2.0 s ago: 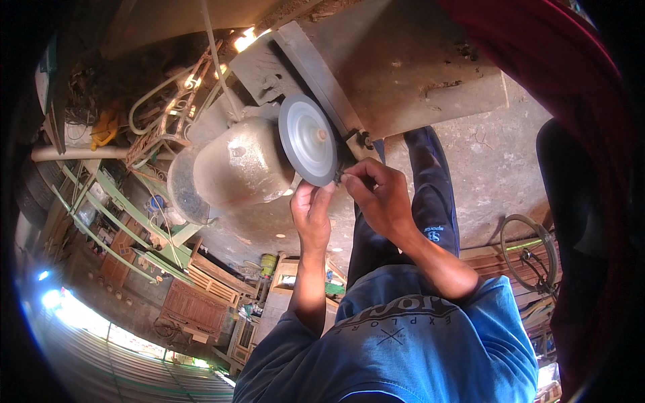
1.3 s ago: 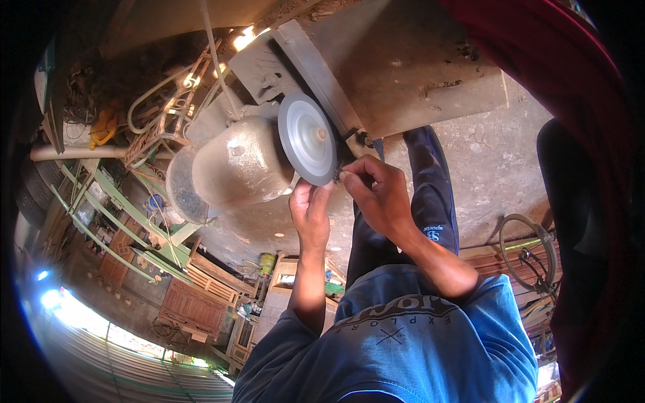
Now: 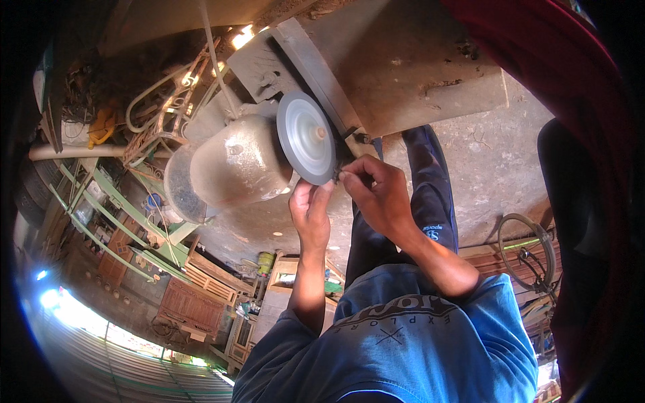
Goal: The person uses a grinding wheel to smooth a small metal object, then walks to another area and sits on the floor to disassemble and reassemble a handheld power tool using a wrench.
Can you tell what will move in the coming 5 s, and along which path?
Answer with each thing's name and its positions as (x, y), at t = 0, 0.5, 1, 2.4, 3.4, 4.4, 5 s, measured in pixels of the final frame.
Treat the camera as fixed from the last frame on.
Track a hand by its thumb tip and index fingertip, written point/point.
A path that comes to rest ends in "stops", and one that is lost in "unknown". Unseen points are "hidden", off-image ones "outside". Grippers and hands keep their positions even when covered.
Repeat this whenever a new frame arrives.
small metal router bit: (336, 177) (336, 177) (336, 177) (336, 178) (336, 178) (344, 207) (313, 230)
right hand: (347, 177)/(350, 176) (346, 175)/(348, 175) (347, 177)/(349, 176) (346, 176)/(349, 175) (347, 177)/(351, 177) (359, 205)/(356, 208) (324, 227)/(318, 229)

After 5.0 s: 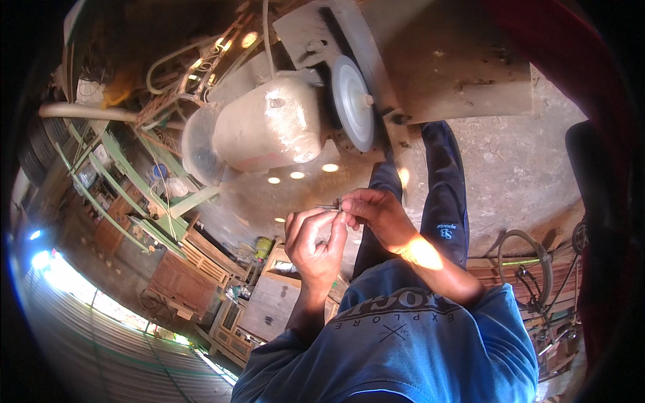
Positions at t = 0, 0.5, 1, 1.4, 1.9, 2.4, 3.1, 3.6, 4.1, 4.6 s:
small metal router bit: (336, 206) (351, 196) (379, 164) (371, 154) (368, 155) (368, 155) (368, 155) (372, 162) (345, 250) (324, 304)
left hand: (341, 217)/(333, 214) (349, 202)/(341, 201) (366, 165)/(368, 161) (356, 156)/(360, 152) (353, 154)/(359, 151) (354, 155)/(359, 154) (354, 155)/(359, 153) (361, 167)/(362, 165) (319, 262)/(309, 251) (299, 328)/(299, 316)
right hand: (347, 204)/(339, 206) (363, 194)/(356, 194) (392, 164)/(389, 166) (384, 154)/(379, 157) (382, 151)/(377, 156) (381, 154)/(378, 159) (381, 153)/(377, 158) (389, 162)/(384, 168) (363, 243)/(357, 242) (329, 296)/(317, 286)

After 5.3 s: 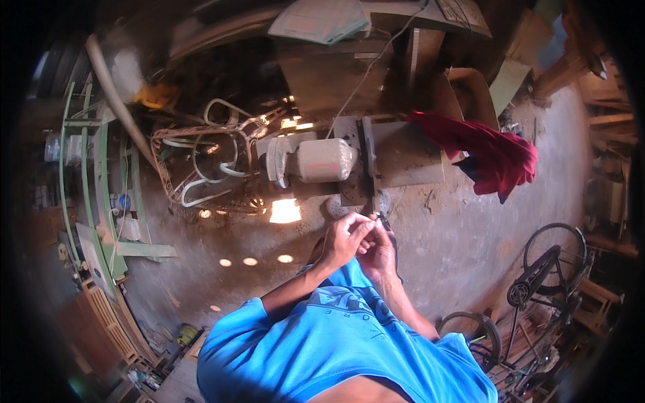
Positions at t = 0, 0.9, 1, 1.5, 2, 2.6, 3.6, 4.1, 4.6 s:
small metal router bit: (379, 217) (414, 246) (415, 244) (426, 246) (439, 244) (438, 257) (487, 300) hidden hidden
left hand: (370, 224)/(370, 223) (327, 182)/(328, 178) (328, 183)/(328, 179) (338, 179)/(339, 175) (343, 173)/(345, 167) (340, 171)/(341, 170) (426, 314)/(422, 307) (503, 271)/(495, 271) (545, 222)/(541, 222)
right hand: (380, 222)/(370, 217) (414, 250)/(411, 250) (414, 248)/(412, 248) (426, 250)/(423, 248) (439, 248)/(436, 248) (437, 261)/(436, 258) (484, 303)/(483, 302) (482, 305)/(481, 307) (523, 252)/(521, 253)

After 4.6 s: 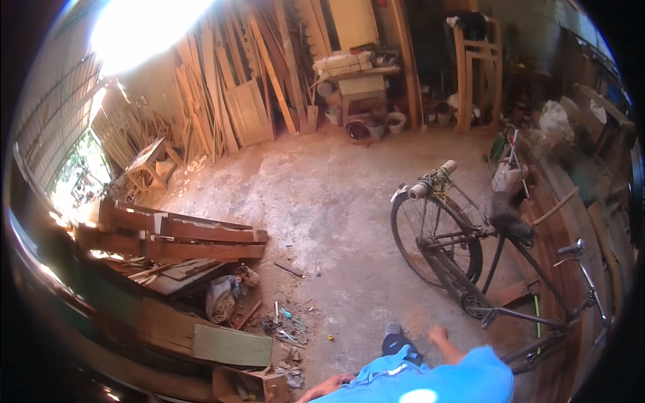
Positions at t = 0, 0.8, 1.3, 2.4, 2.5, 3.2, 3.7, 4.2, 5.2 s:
left hand: (348, 390)/(355, 381) (300, 230)/(305, 234) (278, 175)/(282, 178) (208, 157)/(211, 159) (205, 157)/(208, 159) (160, 179)/(161, 181) (157, 199)/(159, 200) (137, 206)/(138, 208) (123, 207)/(124, 209)
right hand: (429, 336)/(431, 336) (387, 226)/(392, 227) (321, 143)/(325, 145) (235, 144)/(237, 144) (227, 142)/(229, 142) (204, 158)/(206, 158) (164, 170)/(166, 170) (149, 183)/(149, 183) (118, 197)/(118, 197)

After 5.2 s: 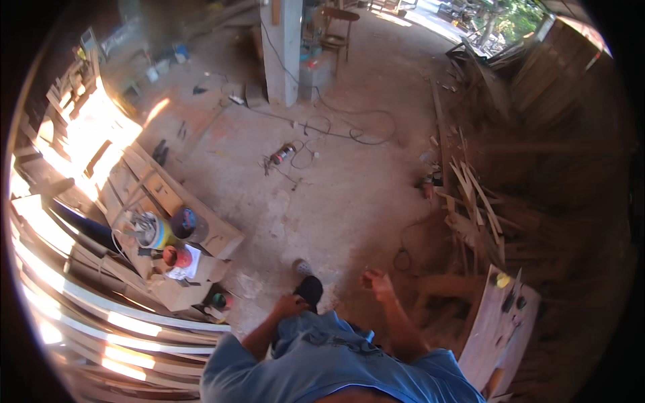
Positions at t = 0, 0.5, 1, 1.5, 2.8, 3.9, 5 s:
small metal router bit: hidden hidden hidden (323, 114) (330, 151) (325, 148) (325, 148)
slim metal wrench: hidden hidden hidden hidden (296, 168) (301, 165) (301, 155)
open-ended metal wrench: hidden hidden hidden (266, 164) (266, 164) (266, 157) (301, 167)
left hand: (306, 307)/(302, 302) (310, 225)/(307, 228) (312, 175)/(315, 183) (322, 170)/(328, 176) (280, 152)/(280, 156) (275, 156)/(271, 155) (289, 178)/(285, 179)
right hand: (369, 269)/(367, 270) (347, 199)/(349, 199) (346, 161)/(347, 163) (331, 122)/(332, 127) (333, 156)/(334, 156) (305, 177)/(304, 178) (303, 166)/(306, 167)

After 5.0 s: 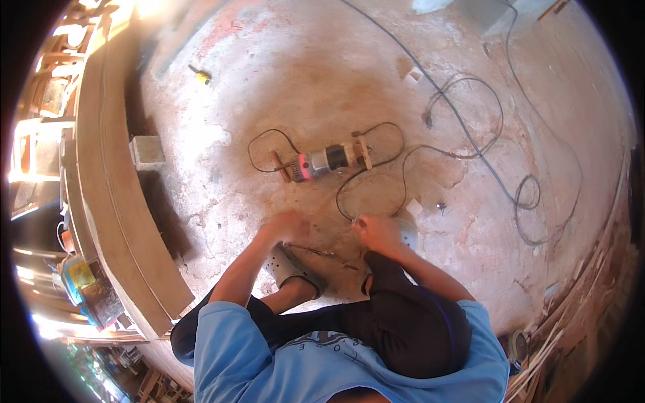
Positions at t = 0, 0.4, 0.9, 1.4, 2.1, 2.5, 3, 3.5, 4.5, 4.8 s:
corded handheld trim router: (324, 161) (329, 159) (279, 154) (321, 187) (315, 183) (315, 182) (320, 189) (333, 197) (327, 197) (325, 198)
slim metal wrench: (358, 222) (405, 176) (503, 156) (384, 175) (353, 186) (340, 184) (339, 187) (357, 203) (366, 208) (364, 205)
left hand: (310, 229)/(303, 219) (326, 177)/(321, 144) (293, 173)/(286, 161) (318, 209)/(309, 186) (318, 202)/(312, 184) (318, 201)/(310, 183) (328, 209)/(312, 183) (362, 169)/(354, 163) (352, 169)/(346, 166) (354, 169)/(346, 166)
right hand: (357, 224)/(366, 223) (397, 178)/(403, 182) (492, 145)/(485, 145) (384, 175)/(383, 177) (370, 192)/(366, 182) (355, 189)/(352, 177) (351, 188)/(349, 179) (362, 202)/(359, 191) (354, 212)/(356, 194) (351, 208)/(354, 194)

